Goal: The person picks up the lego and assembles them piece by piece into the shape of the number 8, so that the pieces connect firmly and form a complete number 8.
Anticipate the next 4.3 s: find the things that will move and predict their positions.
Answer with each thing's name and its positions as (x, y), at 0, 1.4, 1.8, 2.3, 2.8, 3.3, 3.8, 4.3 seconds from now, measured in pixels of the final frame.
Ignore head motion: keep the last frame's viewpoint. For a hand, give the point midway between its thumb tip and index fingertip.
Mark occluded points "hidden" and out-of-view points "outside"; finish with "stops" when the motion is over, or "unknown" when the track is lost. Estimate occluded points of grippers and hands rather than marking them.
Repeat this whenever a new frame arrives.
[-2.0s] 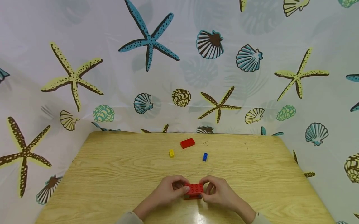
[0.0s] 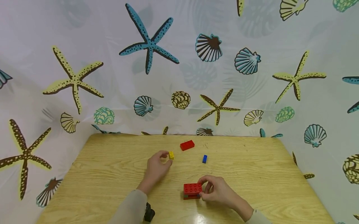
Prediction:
small yellow lego brick: (171, 155) (171, 154) (171, 155) (170, 155) (171, 154) (172, 157) (174, 161) (177, 165)
left hand: (163, 152) (163, 150) (163, 150) (163, 151) (164, 150) (165, 153) (167, 157) (168, 161)

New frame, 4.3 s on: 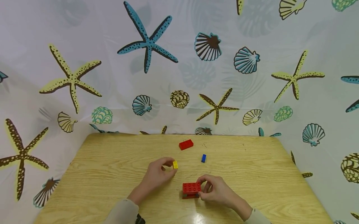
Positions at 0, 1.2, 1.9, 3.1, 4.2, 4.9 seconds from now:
small yellow lego brick: (176, 165) (181, 175) (183, 180) (186, 184) stops
left hand: (167, 160) (173, 169) (175, 175) (178, 178) stops

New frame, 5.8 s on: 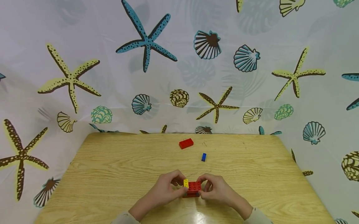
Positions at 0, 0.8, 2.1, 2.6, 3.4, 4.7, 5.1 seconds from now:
right hand: (186, 181) (186, 180) (186, 180) (186, 180) (186, 181) (193, 155) (193, 152)

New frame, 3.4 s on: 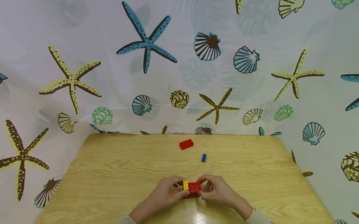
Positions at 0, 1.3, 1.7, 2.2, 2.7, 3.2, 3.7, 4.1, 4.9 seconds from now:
small blue lego brick: (204, 158) (204, 158) (204, 158) (204, 157) (204, 157) (205, 158) (204, 161) (202, 164) (200, 173)
right hand: (186, 181) (193, 156) (193, 153) (193, 152) (192, 153) (193, 154) (192, 156) (190, 160) (188, 168)

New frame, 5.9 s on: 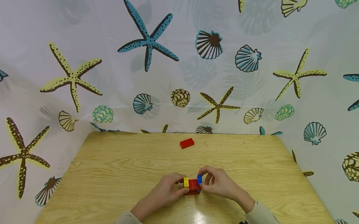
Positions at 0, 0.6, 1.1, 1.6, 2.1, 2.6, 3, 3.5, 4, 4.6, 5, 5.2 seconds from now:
right hand: (187, 174) (188, 175) (188, 176) (188, 176) (188, 176) (188, 176) (188, 175) (190, 174) (189, 163) (186, 150) (184, 146) (184, 144)

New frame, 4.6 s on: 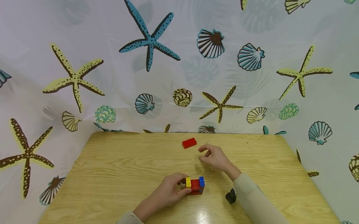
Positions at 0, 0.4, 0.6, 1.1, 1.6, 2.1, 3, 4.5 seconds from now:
long red lego brick: (190, 143) (190, 143) (190, 143) (190, 143) (189, 143) (188, 144) (192, 147) (195, 160)
right hand: (188, 150) (186, 146) (186, 144) (184, 140) (183, 139) (182, 140) (185, 144) (190, 156)

